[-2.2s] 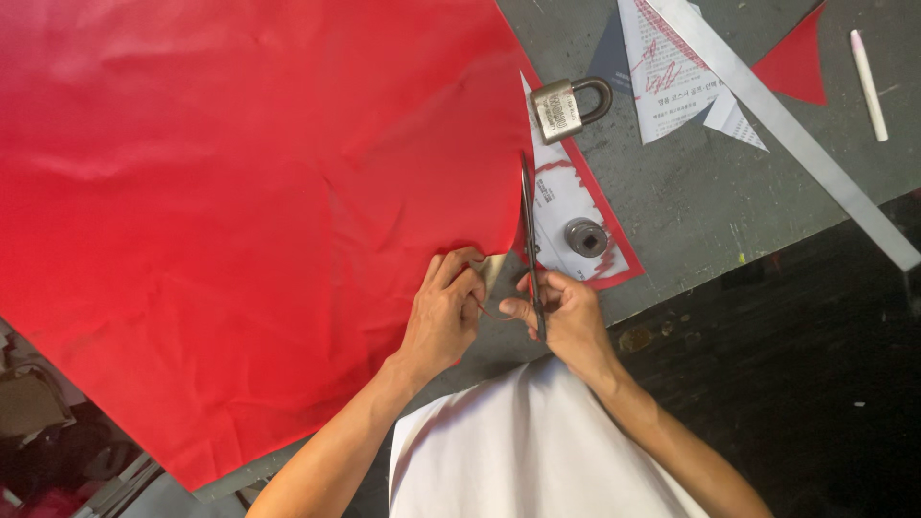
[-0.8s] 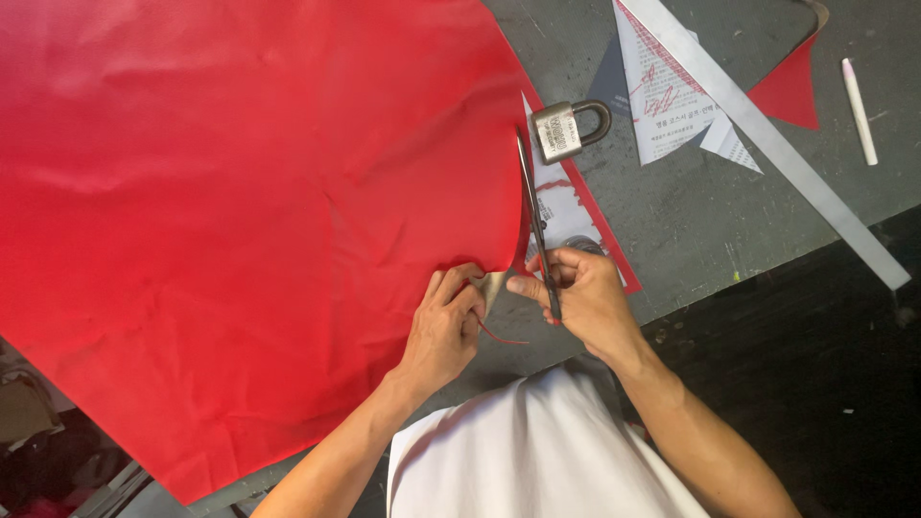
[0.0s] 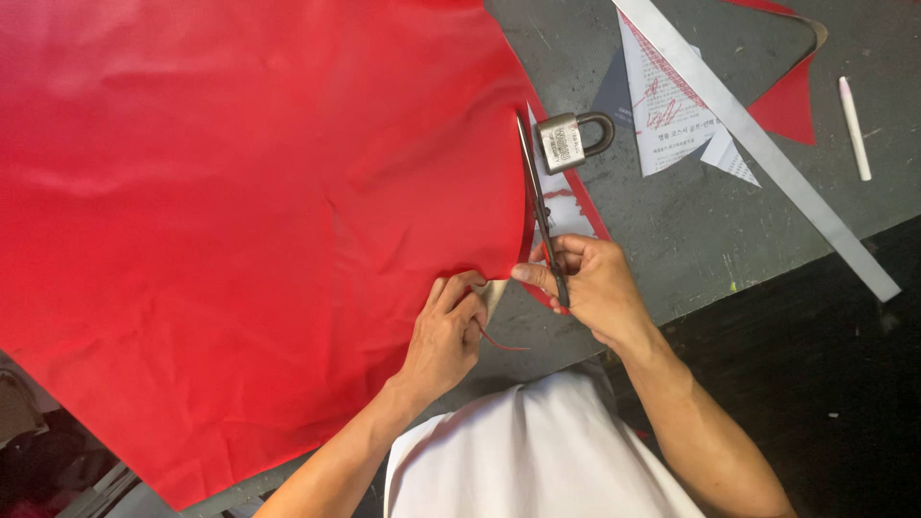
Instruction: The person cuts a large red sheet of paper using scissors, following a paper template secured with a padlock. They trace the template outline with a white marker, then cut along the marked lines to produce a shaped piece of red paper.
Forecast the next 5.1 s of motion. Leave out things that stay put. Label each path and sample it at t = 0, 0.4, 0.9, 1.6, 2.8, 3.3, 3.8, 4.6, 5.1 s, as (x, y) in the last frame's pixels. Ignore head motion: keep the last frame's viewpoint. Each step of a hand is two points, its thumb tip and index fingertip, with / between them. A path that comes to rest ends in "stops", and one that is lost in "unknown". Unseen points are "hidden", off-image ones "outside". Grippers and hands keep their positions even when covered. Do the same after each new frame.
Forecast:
scissors with red and black handles: (543, 216) (536, 198) (528, 173) (519, 153) (778, 183) (879, 264) stops
silver padlock with short shackle: (571, 141) (571, 141) (571, 141) (571, 141) (571, 141) (571, 141) (613, 137) outside outside
curved white and blue paper template: (561, 210) (561, 210) (561, 210) (561, 210) (561, 210) (561, 210) (619, 260) (578, 414) (603, 149)
curved red cut-out piece: hidden hidden hidden (627, 252) (627, 252) (627, 252) (640, 238) (625, 361) (637, 187)
large red sheet: (252, 216) (245, 216) (240, 218) (240, 229) (273, 242) stops
left hand: (465, 325)/(477, 320) (465, 327)/(475, 322) (463, 329)/(475, 324) (464, 331)/(476, 326) (538, 328)/(549, 308) (636, 315)/(596, 278) (632, 292)/(612, 271) (619, 387)/(607, 364) (567, 209)/(539, 191)
right hand: (517, 272)/(532, 270) (508, 252)/(525, 249) (504, 228)/(520, 225) (503, 204)/(522, 201) (704, 237)/(752, 177) (629, 253)/(620, 222) (611, 158)/(588, 100) outside outside

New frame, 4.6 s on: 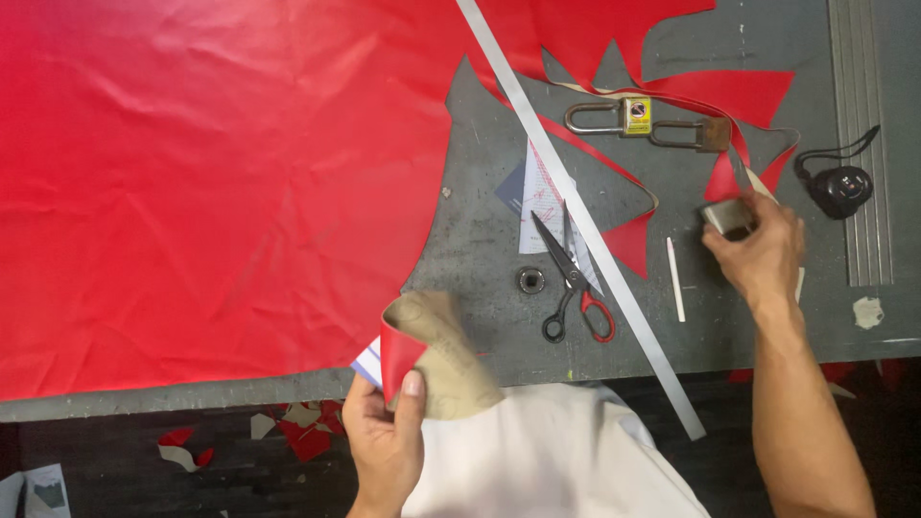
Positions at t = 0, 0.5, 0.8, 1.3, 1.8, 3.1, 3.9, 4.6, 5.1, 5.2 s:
silver padlock with short shackle: (730, 217) (730, 250) (749, 238) stops
curved white and blue paper template: (371, 361) (471, 223) (473, 217) (469, 226) (368, 257) (365, 252) (365, 252) (365, 252) (383, 258) (384, 259)
curved red cut-out piece: (429, 357) (489, 256) stops
white marker pen: (675, 279) (675, 279) (675, 279) (668, 251) (577, 245) (507, 310) (514, 305) (628, 328) (697, 356) (711, 358)
long metal ruler: (564, 187) (564, 187) (564, 187) (564, 187) (564, 187) (564, 187) (564, 187) (564, 187) (564, 187) (618, 170)
left hand: (415, 371)/(415, 356) (436, 253)/(423, 236) (496, 290)/(472, 259) (456, 292)/(452, 283) (400, 301)/(396, 291) (484, 322)/(470, 254) (485, 322)/(469, 253) (476, 327)/(460, 258) (405, 262)/(343, 226) (404, 264)/(349, 227)
right hand: (708, 234)/(742, 202) (708, 282)/(720, 264) (687, 282)/(699, 263) (669, 272)/(682, 251) (582, 252)/(575, 231) (494, 304)/(483, 291) (502, 299)/(492, 285) (604, 303)/(592, 280) (668, 348)/(674, 328) (670, 349)/(687, 329)

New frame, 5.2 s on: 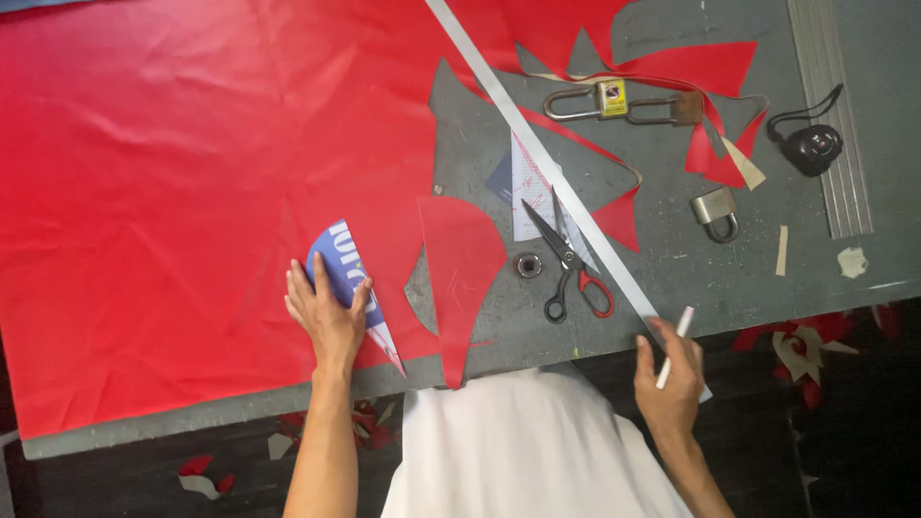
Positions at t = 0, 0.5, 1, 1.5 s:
curved white and blue paper template: (350, 278) (336, 260) (365, 216) (754, 194)
white marker pen: (673, 347) (698, 344) (687, 277) (804, 225)
long metal ruler: (548, 173) (535, 146) (520, 96) (532, 64)
left hand: (371, 280)/(312, 250) (347, 266)/(309, 236) (382, 231)/(343, 190) (738, 259)/(737, 171)
right hand: (637, 341)/(651, 319) (661, 338)/(675, 320) (650, 283)/(662, 262) (752, 204)/(743, 201)

